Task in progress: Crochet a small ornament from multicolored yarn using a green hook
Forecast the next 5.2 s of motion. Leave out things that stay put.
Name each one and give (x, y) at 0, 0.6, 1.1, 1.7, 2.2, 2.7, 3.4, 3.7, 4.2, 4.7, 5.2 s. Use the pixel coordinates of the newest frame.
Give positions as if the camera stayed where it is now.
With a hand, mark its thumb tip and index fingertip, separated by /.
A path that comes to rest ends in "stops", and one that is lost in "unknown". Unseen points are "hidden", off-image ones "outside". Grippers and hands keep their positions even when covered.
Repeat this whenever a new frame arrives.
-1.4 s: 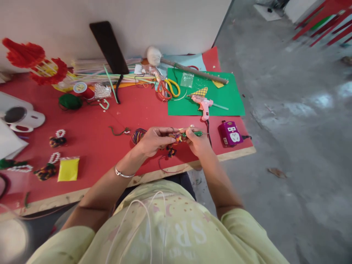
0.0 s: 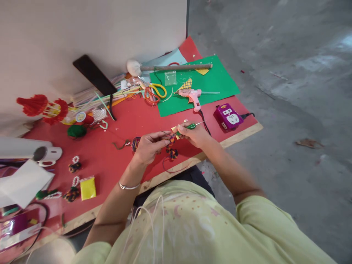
green-handled crochet hook: (189, 128) (191, 133) (183, 148) (193, 136) (189, 146) (188, 151) (187, 151) (184, 151) (190, 150) (183, 153) (178, 155)
multicolored crochet piece: (172, 150) (171, 151) (171, 146) (161, 151) (162, 149) (164, 148) (169, 151) (167, 145) (163, 159) (163, 151) (165, 153)
left hand: (172, 142)/(171, 133) (169, 142)/(170, 134) (171, 138)/(170, 128) (166, 144)/(169, 139) (162, 140)/(168, 137) (168, 143)/(170, 136) (164, 142)/(166, 132) (164, 138)/(163, 129) (162, 151)/(167, 145) (165, 142)/(167, 132) (167, 142)/(169, 135)
right hand: (177, 127)/(174, 131) (175, 137)/(174, 138) (171, 143)/(170, 137) (177, 143)/(175, 144) (173, 147)/(169, 147) (172, 152)/(169, 148) (173, 149)/(168, 148) (169, 152)/(165, 146) (171, 154)/(169, 153) (168, 152)/(165, 146) (166, 152)/(165, 147)

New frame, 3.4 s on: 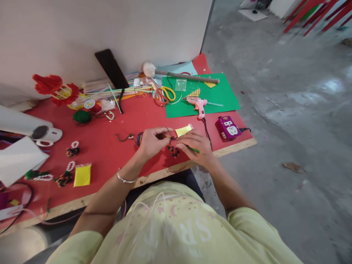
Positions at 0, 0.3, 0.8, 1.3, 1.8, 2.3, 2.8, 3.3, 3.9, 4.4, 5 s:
green-handled crochet hook: (193, 150) (188, 150) (196, 148) (189, 151) (184, 152) (198, 151) (192, 148) (196, 146) (193, 143) (193, 140) (194, 139)
multicolored crochet piece: (173, 148) (172, 143) (168, 154) (169, 146) (171, 149) (163, 150) (168, 147) (167, 153) (166, 148) (170, 148) (172, 147)
left hand: (170, 139)/(173, 131) (171, 136)/(171, 127) (168, 147)/(173, 143) (174, 138)/(175, 130) (175, 139)/(177, 134) (170, 144)/(172, 138) (174, 137)/(173, 127) (169, 143)/(174, 137) (177, 143)/(177, 134) (175, 143)/(174, 133) (171, 141)/(172, 133)
right hand: (179, 146)/(175, 144) (174, 149)/(172, 143) (178, 149)/(175, 149) (175, 148)/(173, 142) (172, 148)/(174, 142) (182, 155)/(178, 146) (180, 141)/(178, 138) (181, 149)/(179, 142) (187, 141)/(180, 138) (185, 134)/(181, 132) (186, 133)/(181, 133)

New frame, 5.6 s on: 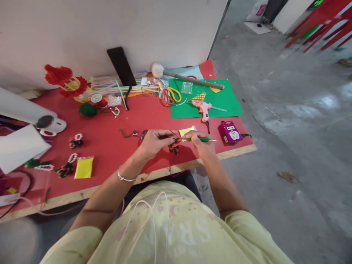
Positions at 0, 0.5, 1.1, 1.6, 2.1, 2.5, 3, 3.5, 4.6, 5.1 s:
green-handled crochet hook: (201, 139) (200, 144) (193, 154) (205, 144) (195, 152) (190, 152) (198, 152) (201, 153) (197, 145) (194, 145)
multicolored crochet piece: (174, 147) (174, 147) (173, 151) (171, 155) (178, 145) (176, 146) (168, 150) (167, 151) (178, 148) (172, 147)
left hand: (177, 141)/(177, 134) (176, 139)/(177, 133) (177, 142)/(178, 136) (176, 151)/(179, 147) (182, 139)/(181, 132) (179, 140)/(178, 130) (173, 143)/(176, 138) (170, 147)/(176, 144) (177, 142)/(176, 127) (173, 140)/(171, 126)
right hand: (191, 136)/(187, 138) (186, 140)/(182, 140) (177, 151)/(175, 147) (192, 146)/(187, 147) (181, 146)/(180, 141) (178, 146)/(176, 142) (182, 152)/(181, 144) (185, 156)/(181, 150) (185, 139)/(183, 136) (183, 140)/(180, 137)

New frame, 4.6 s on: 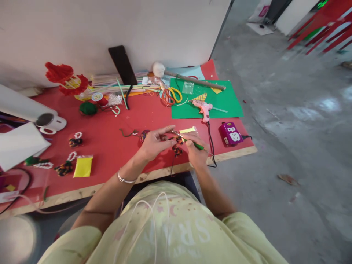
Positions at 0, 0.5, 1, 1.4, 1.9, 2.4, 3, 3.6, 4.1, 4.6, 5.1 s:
green-handled crochet hook: (197, 146) (194, 146) (191, 138) (196, 137) (199, 139) (187, 152) (193, 143) (183, 153) (194, 153) (200, 147) (200, 146)
multicolored crochet piece: (178, 148) (172, 147) (169, 149) (170, 148) (168, 147) (169, 147) (171, 153) (169, 151) (162, 149) stops
left hand: (177, 142)/(177, 127) (173, 140)/(172, 126) (172, 140)/(173, 131) (172, 140)/(174, 132) (172, 138)/(171, 130) (172, 141)/(174, 132) (172, 141)/(174, 134) (174, 140)/(175, 134) (168, 141)/(171, 133) (169, 143)/(173, 136) (169, 142)/(174, 135)
right hand: (185, 140)/(183, 137) (184, 140)/(180, 138) (189, 133)/(181, 134) (190, 133)/(185, 136) (184, 137)/(179, 138) (171, 151)/(172, 145) (185, 138)/(180, 139) (172, 150)/(173, 144) (177, 155)/(175, 146) (186, 145)/(182, 144) (187, 144)/(183, 143)

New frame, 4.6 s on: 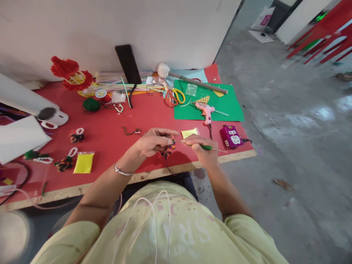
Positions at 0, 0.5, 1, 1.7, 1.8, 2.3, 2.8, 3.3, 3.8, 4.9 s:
green-handled crochet hook: (205, 147) (204, 147) (202, 148) (189, 150) (188, 151) (184, 151) (200, 151) (194, 147) (189, 151) (201, 139)
multicolored crochet piece: (167, 150) (169, 149) (169, 149) (173, 148) (173, 148) (173, 147) (168, 147) (176, 148) (177, 146) (166, 147)
left hand: (174, 143)/(178, 135) (174, 142)/(179, 135) (176, 142)/(179, 135) (181, 138)/(178, 123) (179, 138)/(178, 124) (177, 135)/(175, 121) (171, 140)/(176, 130) (179, 141)/(181, 127) (180, 139)/(177, 122) (174, 139)/(175, 131)
right hand: (191, 145)/(187, 144) (192, 144)/(187, 143) (191, 145)/(186, 144) (179, 141)/(177, 139) (180, 143)/(177, 140) (175, 143)/(176, 138) (182, 153)/(183, 143) (184, 143)/(180, 138) (177, 145)/(178, 139) (188, 139)/(184, 140)

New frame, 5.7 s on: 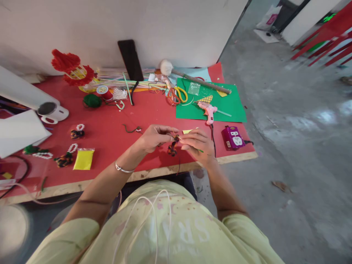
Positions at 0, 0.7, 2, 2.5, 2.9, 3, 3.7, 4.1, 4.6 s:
green-handled crochet hook: (197, 149) (198, 146) (206, 149) (194, 150) (200, 153) (200, 153) (192, 148) (199, 139) (201, 139)
multicolored crochet piece: (173, 147) (176, 146) (169, 148) (175, 148) (166, 147) (165, 148) (169, 147) (173, 151) (174, 152)
left hand: (175, 140)/(179, 132) (180, 138)/(181, 128) (176, 143)/(180, 136) (179, 139)/(181, 129) (173, 141)/(177, 133) (172, 141)/(177, 134) (179, 139)/(178, 127) (175, 144)/(179, 134) (175, 148)/(180, 139)
right hand: (180, 149)/(178, 144) (185, 141)/(182, 137) (192, 149)/(187, 145) (182, 147)/(182, 139) (183, 151)/(182, 143) (183, 153)/(183, 144) (182, 142)/(179, 139) (192, 137)/(185, 139) (191, 142)/(187, 142)

